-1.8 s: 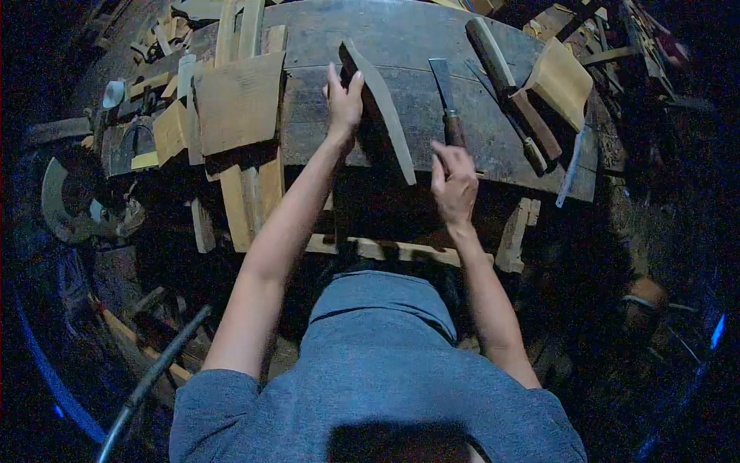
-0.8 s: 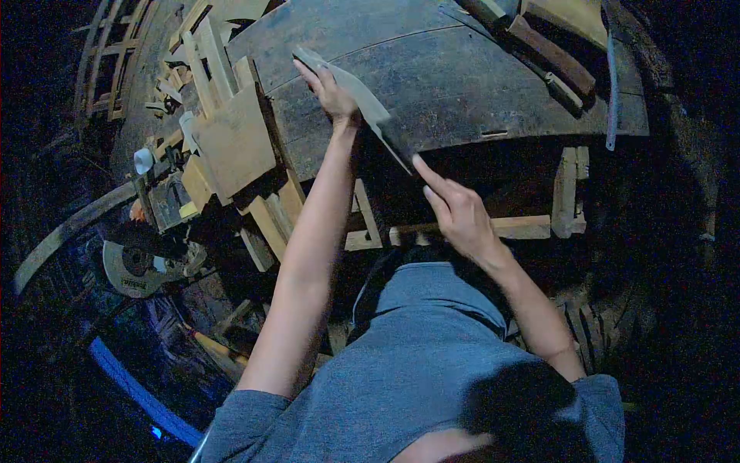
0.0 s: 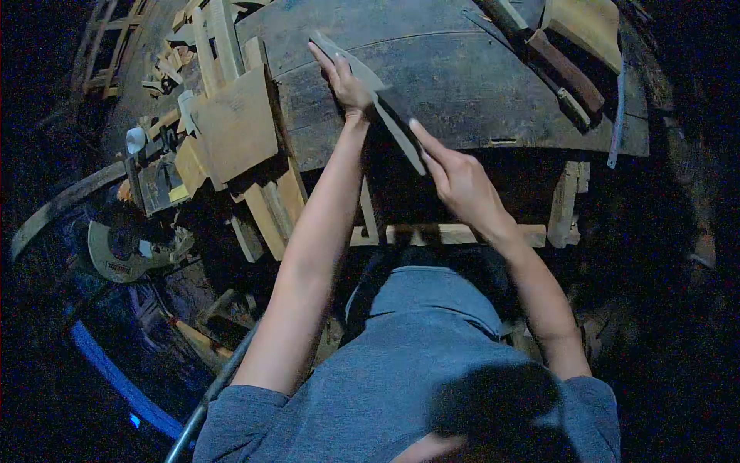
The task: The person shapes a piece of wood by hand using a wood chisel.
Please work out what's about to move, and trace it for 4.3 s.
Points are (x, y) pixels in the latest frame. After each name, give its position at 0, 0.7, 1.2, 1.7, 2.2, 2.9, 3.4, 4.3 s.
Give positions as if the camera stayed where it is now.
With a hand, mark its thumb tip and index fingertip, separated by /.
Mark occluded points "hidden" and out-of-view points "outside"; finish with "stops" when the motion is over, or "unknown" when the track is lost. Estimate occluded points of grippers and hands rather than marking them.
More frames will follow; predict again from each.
wood chisel with brown handle: (415, 141) (412, 136) (408, 132) (428, 164) (422, 153) (424, 152) (427, 159) (447, 98)
right hand: (430, 163)/(419, 125) (425, 154)/(415, 115) (420, 149)/(409, 112) (436, 181)/(425, 143) (430, 168)/(419, 132) (432, 169)/(421, 131) (439, 183)/(428, 143) (474, 113)/(462, 80)

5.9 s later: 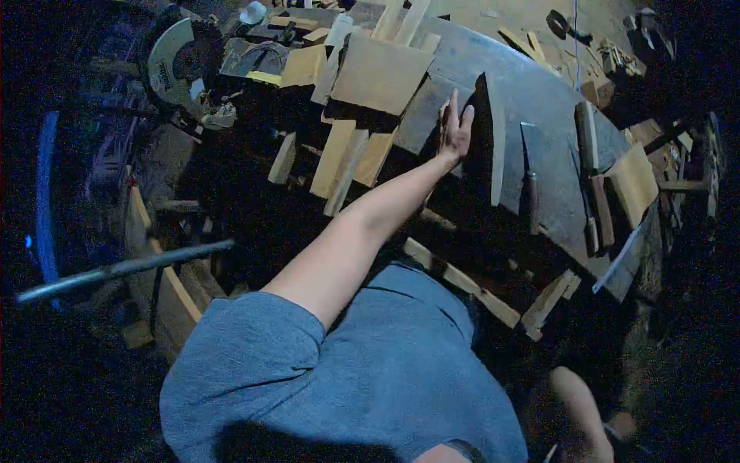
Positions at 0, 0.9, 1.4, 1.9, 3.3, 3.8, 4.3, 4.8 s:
wood chisel with brown handle: (531, 176) (531, 176) (531, 176) (531, 176) (509, 213) (510, 209) (511, 195) (512, 167)
left hand: (471, 109)/(452, 90) (465, 107)/(445, 89) (466, 109)/(446, 89) (470, 104)/(453, 85) (492, 92)/(481, 72) (491, 92)/(481, 73) unknown

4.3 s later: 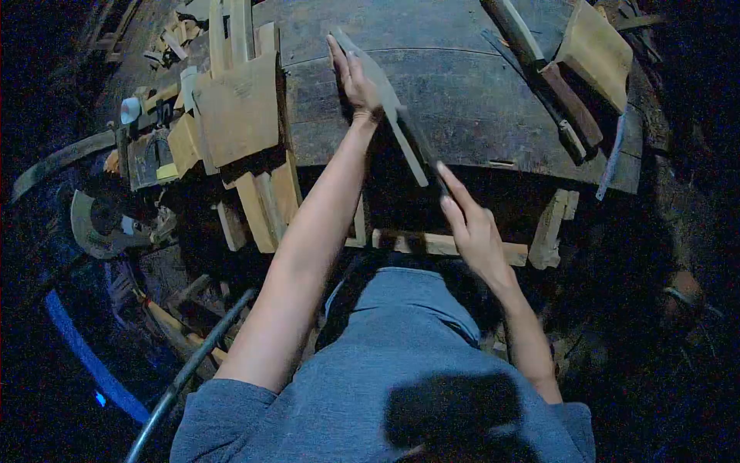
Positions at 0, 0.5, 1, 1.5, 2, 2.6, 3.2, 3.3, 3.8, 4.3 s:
wood chisel with brown handle: (434, 168) (419, 132) (410, 116) (423, 120) (406, 89) (421, 118) (430, 162) (437, 189) (447, 216) (436, 184)
right hand: (447, 200)/(446, 166) (434, 162)/(430, 127) (425, 141)/(420, 106) (434, 141)/(428, 111) (420, 107)/(410, 79) (434, 141)/(427, 110) (442, 196)/(441, 162) (447, 219)/(448, 183) (454, 243)/(456, 206) (449, 222)/(450, 184)

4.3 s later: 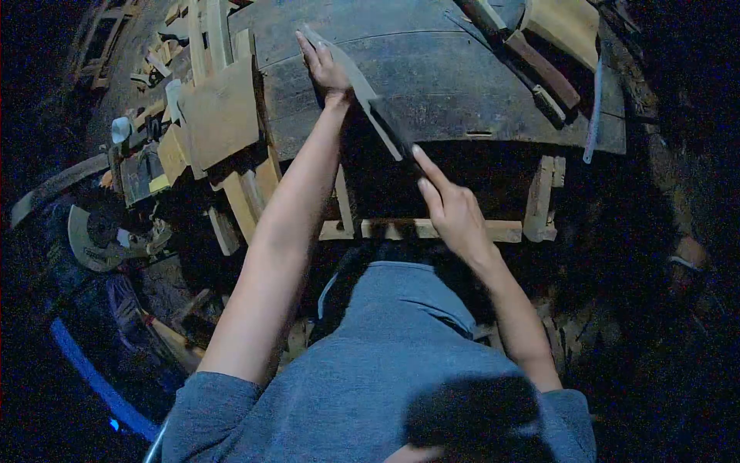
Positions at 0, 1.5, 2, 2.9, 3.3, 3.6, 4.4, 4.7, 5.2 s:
wood chisel with brown handle: (410, 155) (416, 163) (403, 144) (404, 147) (398, 131) (387, 113) (393, 120) (412, 156) (398, 127)
right hand: (427, 189)/(423, 152) (433, 192)/(430, 156) (419, 173)/(415, 141) (422, 176)/(417, 142) (416, 159)/(411, 128) (406, 141)/(401, 111) (408, 145)/(403, 115) (429, 183)/(424, 149) (418, 160)/(413, 128)

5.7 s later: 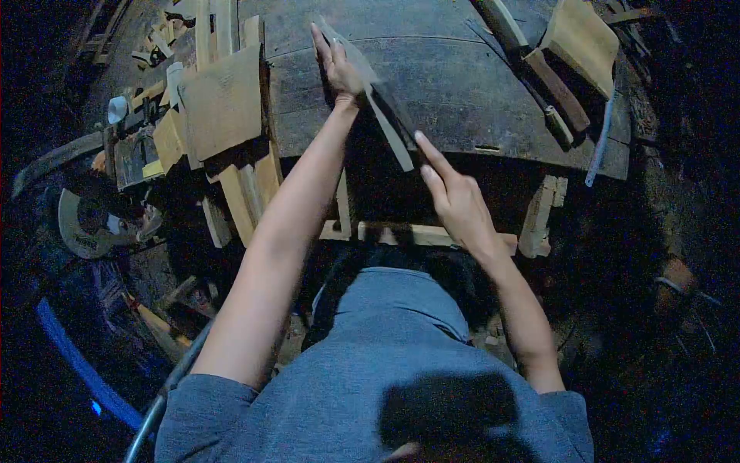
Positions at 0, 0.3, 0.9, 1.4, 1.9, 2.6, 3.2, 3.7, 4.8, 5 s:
curved pale wood piece: (369, 88) (369, 88) (371, 89) (375, 90) (361, 93) (383, 169) (383, 198) (374, 198) (369, 192) (369, 192)
wood chisel with brown handle: (410, 140) (401, 117) (414, 149) (457, 86) stops
right hand: (428, 170)/(424, 136) (420, 145)/(415, 111) (430, 176)/(425, 143) (456, 107)/(464, 75) (427, 205)/(427, 175) (402, 198)/(404, 168) (406, 232)/(407, 190) (393, 241)/(414, 182) (387, 253)/(412, 183) (394, 245)/(412, 182)

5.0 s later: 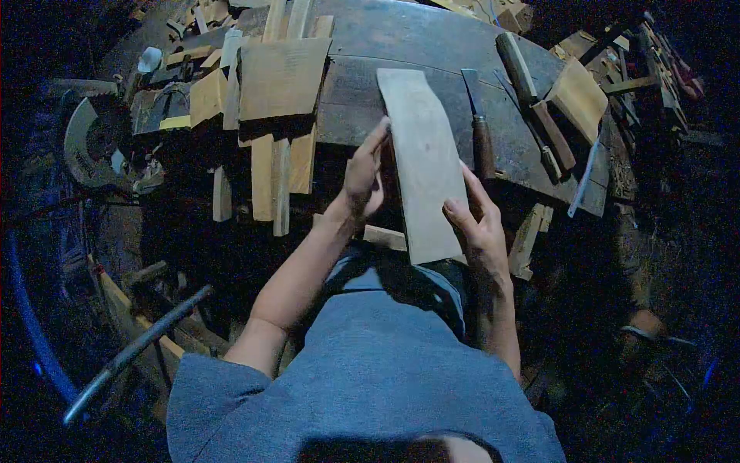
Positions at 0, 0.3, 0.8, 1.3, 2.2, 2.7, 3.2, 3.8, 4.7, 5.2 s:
curved pale wood piece: (425, 162) (415, 157) (408, 96) (422, 88) (417, 90) (418, 89) (417, 86) (413, 81) stops
wood chisel with brown handle: (478, 117) (478, 117) (478, 117) (478, 117) (458, 149) (441, 171) (442, 165) (436, 128) (436, 143) (436, 126)
left hand: (385, 121)/(414, 122) (393, 104)/(433, 114) (403, 92)/(400, 84) (425, 86)/(399, 70) (416, 80)/(398, 59) (416, 81)/(401, 58) (414, 78)/(401, 58) stops
right hand: (446, 200)/(457, 163) (436, 194)/(437, 164) (429, 145)/(431, 130) (423, 152)/(438, 131) (463, 165)/(468, 140) (447, 188)/(445, 169) (447, 186)/(451, 157) (439, 148)/(445, 116) (442, 159)/(442, 131) (441, 146)/(443, 117)

